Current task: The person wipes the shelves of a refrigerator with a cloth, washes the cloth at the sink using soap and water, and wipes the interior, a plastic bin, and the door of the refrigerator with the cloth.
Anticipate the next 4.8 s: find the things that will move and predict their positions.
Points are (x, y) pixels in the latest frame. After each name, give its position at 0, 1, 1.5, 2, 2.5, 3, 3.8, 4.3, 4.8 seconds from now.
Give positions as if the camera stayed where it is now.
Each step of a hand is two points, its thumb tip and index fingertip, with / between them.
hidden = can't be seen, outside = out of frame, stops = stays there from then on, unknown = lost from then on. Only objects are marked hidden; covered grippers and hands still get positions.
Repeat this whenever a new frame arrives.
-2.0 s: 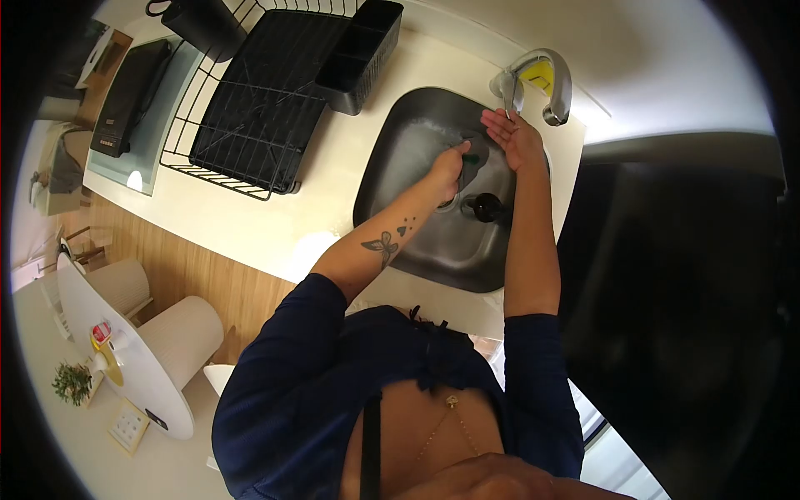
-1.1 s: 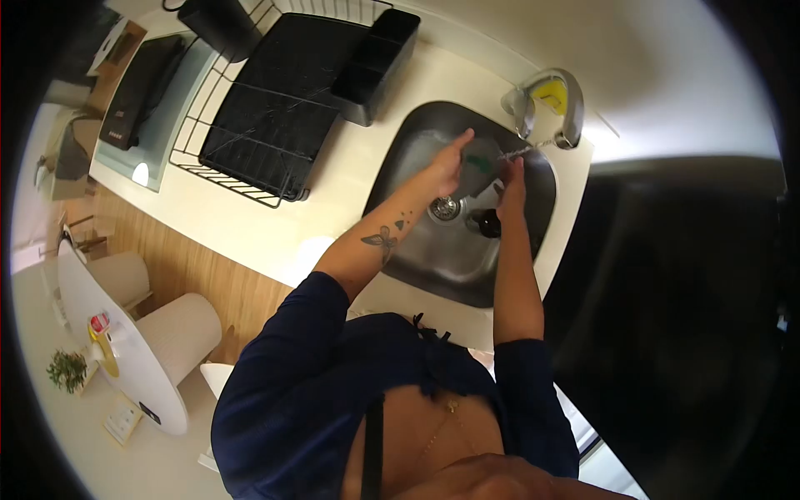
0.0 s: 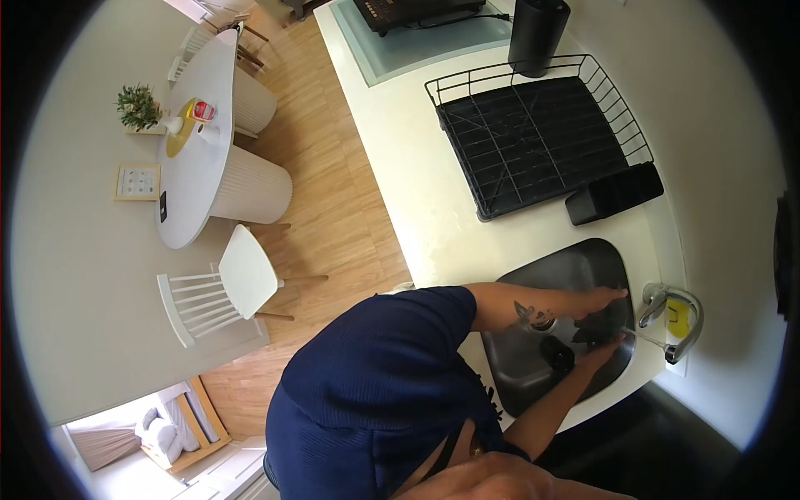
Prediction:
dark grey cloth: (604, 320) (597, 317) (587, 326) (599, 324) (602, 316) (601, 319) (587, 309) (584, 329) (593, 307)
left hand: (622, 290)/(616, 302) (606, 283)/(597, 281) (614, 312)/(607, 318) (620, 305)/(614, 314) (621, 298)/(609, 287) (613, 308)/(605, 315) (585, 296)/(585, 302) (609, 322)/(604, 309) (597, 285)/(588, 280)
right hand: (624, 332)/(612, 317) (602, 327)/(603, 318) (608, 322)/(607, 322) (647, 317)/(637, 315) (626, 320)/(619, 310) (616, 314)/(612, 316) (613, 302)/(610, 303) (606, 323)/(608, 326) (615, 325)/(620, 330)

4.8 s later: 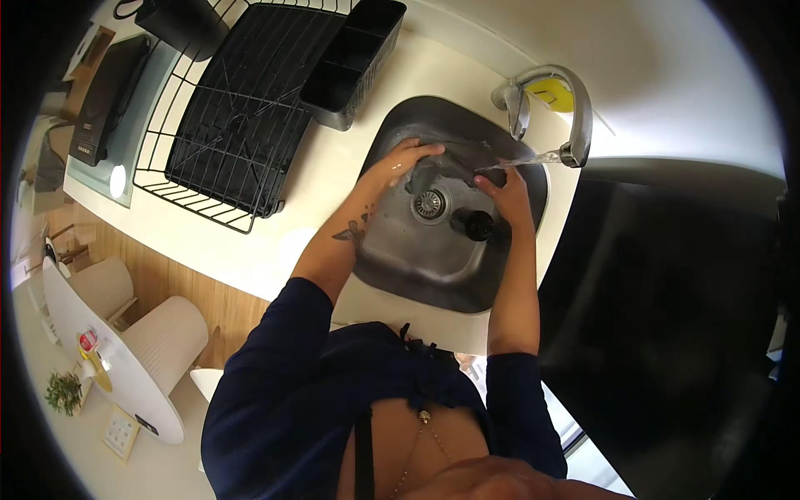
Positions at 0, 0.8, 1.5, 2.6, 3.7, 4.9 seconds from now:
dark grey cloth: (455, 165) (452, 194) (462, 179) (462, 172) (465, 183) (510, 208)
left hand: (438, 144)/(430, 144) (485, 168)/(468, 166) (455, 165)/(464, 172) (457, 177)/(464, 142) (458, 197)/(460, 173) (510, 144)/(500, 130)
right hand: (489, 163)/(502, 160) (483, 157)/(478, 154) (470, 156)/(470, 162) (473, 181)/(471, 165) (463, 183)/(472, 165) (502, 216)/(506, 207)

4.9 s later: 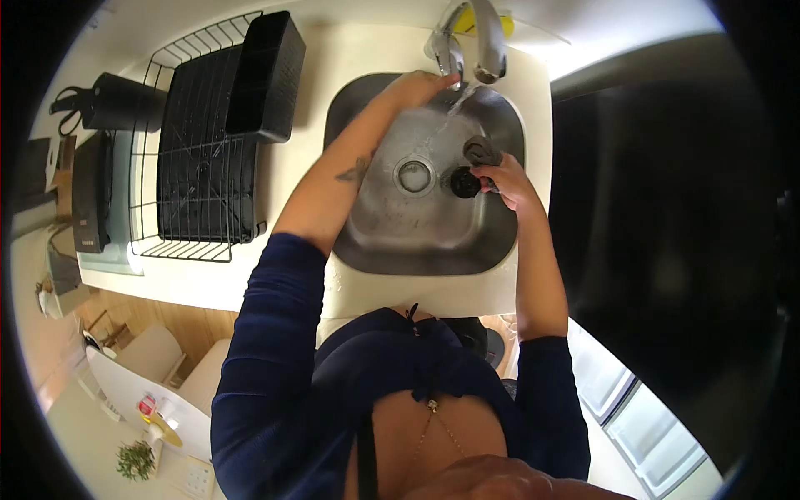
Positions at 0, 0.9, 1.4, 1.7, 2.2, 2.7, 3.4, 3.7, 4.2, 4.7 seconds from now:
dark grey cloth: (482, 154) (421, 178) (414, 247) (447, 291) (489, 331) (516, 272) (526, 238) (520, 251) (529, 218) (536, 187)
left hand: (456, 90)/(446, 80) (384, 206)/(374, 201) (374, 204)/(374, 179) (380, 234)/(368, 209) (487, 328)/(494, 322) (466, 270)/(469, 256) (464, 245)/(463, 230) (461, 241)/(458, 226) (478, 239)/(464, 230) (459, 241)/(447, 232)
right hand: (475, 165)/(478, 154) (412, 182)/(418, 178) (412, 254)/(429, 238) (446, 298)/(458, 278) (496, 331)/(493, 323) (514, 272)/(524, 270) (525, 241)/(527, 236) (517, 251)/(524, 249) (501, 215)/(509, 211) (539, 186)/(543, 185)

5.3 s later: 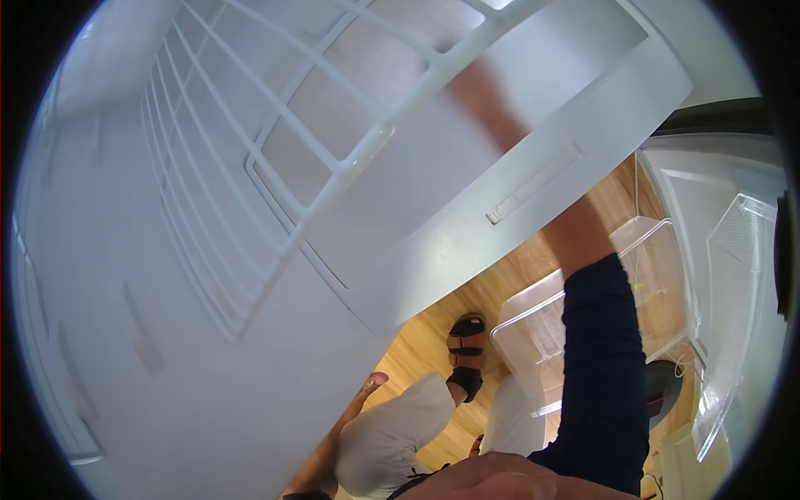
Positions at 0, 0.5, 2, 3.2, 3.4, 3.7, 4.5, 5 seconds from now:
dark grey cloth: (448, 55) (357, 170) (487, 303) (359, 309) (363, 316) (366, 319) (358, 305) (476, 218)
frosted fridge shelf with white rim: (456, 131) (456, 131) (456, 131) (318, 162) (320, 157) (314, 162) (323, 146) (347, 131)
left hand: (370, 371)/(348, 356) (380, 361)/(365, 350) (389, 360)/(414, 318) (336, 375)/(380, 377) (337, 379)/(385, 373) (335, 376)/(378, 378) (334, 372)/(375, 377) (331, 379)/(377, 381)
right hand: (469, 35)/(467, 25) (352, 179)/(345, 164) (485, 317)/(483, 294) (384, 316)/(362, 307) (383, 324)/(370, 320) (387, 318)/(368, 311) (382, 313)/(366, 307) (487, 227)/(475, 219)

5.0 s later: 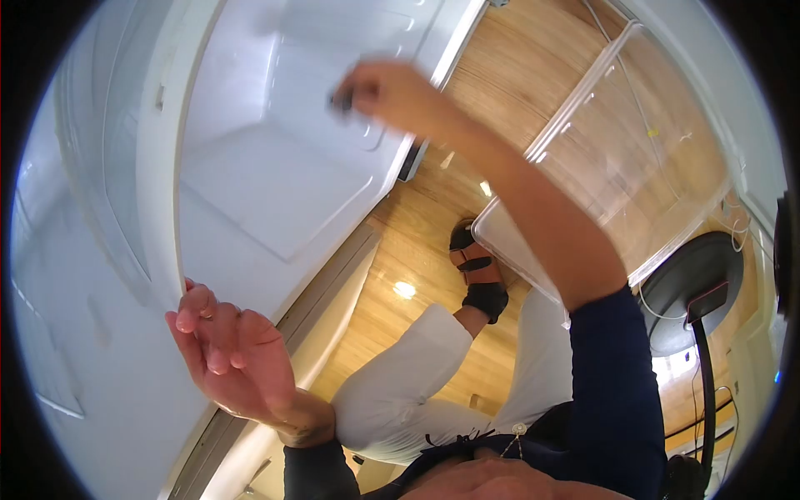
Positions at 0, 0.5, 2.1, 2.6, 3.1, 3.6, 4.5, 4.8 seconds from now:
dark grey cloth: (341, 101) hidden hidden outside (422, 3) (329, 36) (292, 95) (285, 108)
frosted fridge shelf with white rim: (131, 119) hidden hidden (137, 106) (132, 135) (120, 152) (137, 150) (136, 147)

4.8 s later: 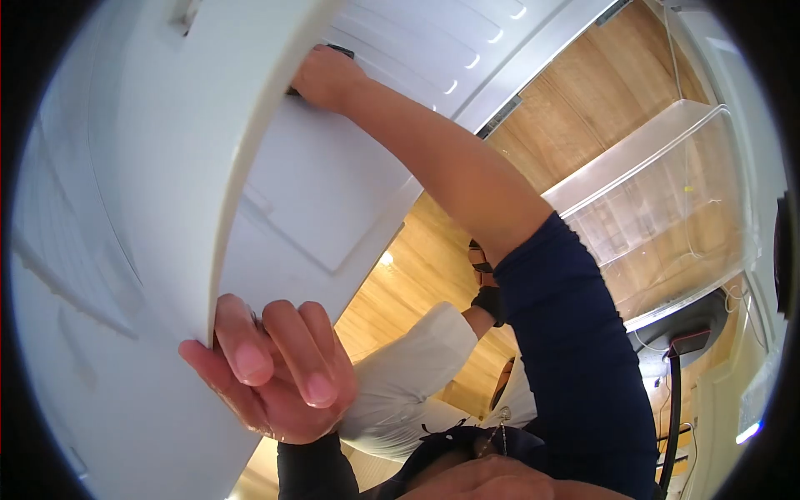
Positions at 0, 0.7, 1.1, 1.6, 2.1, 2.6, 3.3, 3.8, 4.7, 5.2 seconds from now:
dark grey cloth: (328, 60) (306, 92) (286, 66) (405, 175) (184, 105) (446, 309) (410, 155) (365, 186) outside hidden
frosted fridge shelf with white rim: (125, 81) (135, 67) (120, 68) (104, 87) (102, 88) (123, 62) outside stops
left hand: (196, 347)/(224, 303) (201, 349)/(228, 301) (208, 358)/(234, 314) (198, 360)/(224, 311) (203, 350)/(229, 305) (213, 335)/(250, 291) (418, 261)/(454, 223) (499, 378)/(513, 352) outside unknown
right hand: (291, 79)/(283, 79) (320, 87)/(296, 81) (294, 76)/(293, 74) (414, 151)/(412, 150) (210, 113)/(181, 109) (465, 290)/(448, 297) (422, 168)/(417, 164) (377, 178)/(353, 159) (710, 307)/(717, 295) (697, 315)/(702, 308)

